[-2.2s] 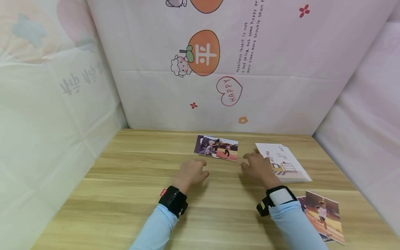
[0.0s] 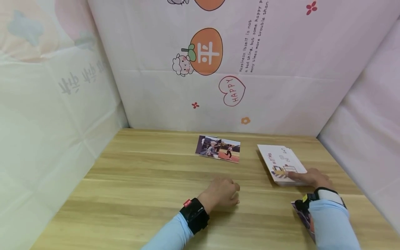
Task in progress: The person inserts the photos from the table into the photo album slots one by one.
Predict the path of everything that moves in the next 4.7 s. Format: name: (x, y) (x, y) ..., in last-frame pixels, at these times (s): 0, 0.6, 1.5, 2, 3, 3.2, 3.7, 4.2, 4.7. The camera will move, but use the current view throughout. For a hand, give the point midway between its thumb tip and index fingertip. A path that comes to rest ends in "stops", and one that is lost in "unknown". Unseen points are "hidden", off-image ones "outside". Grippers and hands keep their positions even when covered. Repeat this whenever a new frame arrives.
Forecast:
white photo album: (283, 164) (284, 165) (282, 164) (281, 163) (256, 160) (248, 164) (232, 176) (224, 189) (223, 194)
left hand: (242, 196) (241, 194) (237, 193) (233, 192) (213, 188) (206, 189) (197, 191) (195, 192) (195, 194)
right hand: (303, 174) (303, 175) (305, 172) (301, 171) (270, 171) (262, 176) (247, 188) (241, 198) (243, 206)

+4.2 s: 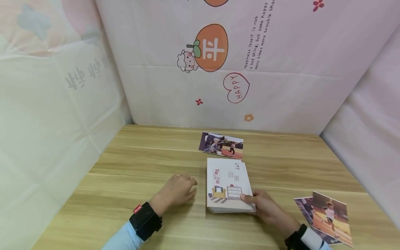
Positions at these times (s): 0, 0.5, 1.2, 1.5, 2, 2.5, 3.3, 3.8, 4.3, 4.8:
left hand: (199, 188) (199, 190) (198, 194) (201, 191) (215, 203) (218, 211) (222, 209) (238, 211) (235, 200) (214, 187)
right hand: (245, 194) (247, 202) (249, 205) (250, 197) (251, 199) (250, 206) stops

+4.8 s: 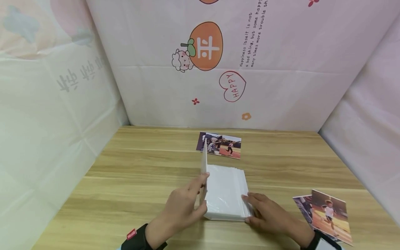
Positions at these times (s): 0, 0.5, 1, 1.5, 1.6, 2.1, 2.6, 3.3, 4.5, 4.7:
white photo album: (224, 190) (218, 189) (210, 189) (205, 191) stops
left hand: (210, 188) (195, 186) (175, 184) (169, 200) (169, 201) (172, 206) (186, 210) (214, 221) stops
right hand: (247, 207) (246, 207) (247, 208) (247, 209) (247, 208) (248, 208) (248, 208) (248, 208) (260, 205) (275, 201)

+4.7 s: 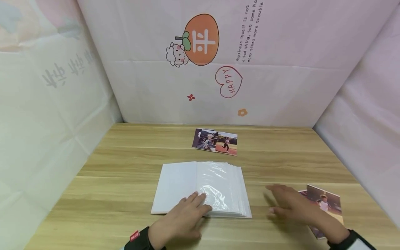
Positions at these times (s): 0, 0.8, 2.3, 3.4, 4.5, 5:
photo of a child in white on an orange track: (325, 206) (323, 209) (322, 206) (302, 191) (254, 164) (238, 156)
left hand: (208, 220) (206, 222) (208, 221) (208, 221) (208, 213) (212, 209)
right hand: (272, 197) (321, 197) (327, 191) (311, 175) (264, 147) (248, 140)

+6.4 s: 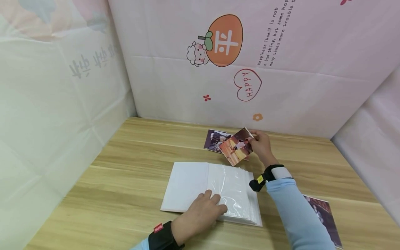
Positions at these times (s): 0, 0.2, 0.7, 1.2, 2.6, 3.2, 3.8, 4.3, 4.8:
photo of a child in white on an orange track: (238, 147) (236, 147) (237, 148) (236, 151) (228, 154) (227, 160) (227, 162) (226, 166) (226, 170)
right hand: (253, 135) (251, 135) (253, 137) (248, 137) (234, 139) (234, 145) (236, 147) (234, 149) (233, 154)

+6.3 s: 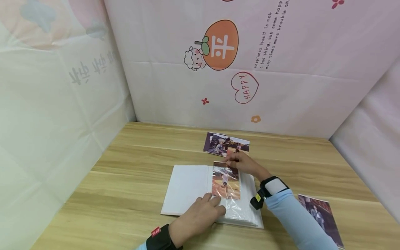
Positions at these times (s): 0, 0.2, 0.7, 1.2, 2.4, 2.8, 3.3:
photo of a child in white on an orange track: (226, 181) (226, 183) (225, 188) (226, 191) stops
right hand: (230, 163) (229, 165) (228, 170) (228, 172) (239, 175) (245, 187) (252, 202)

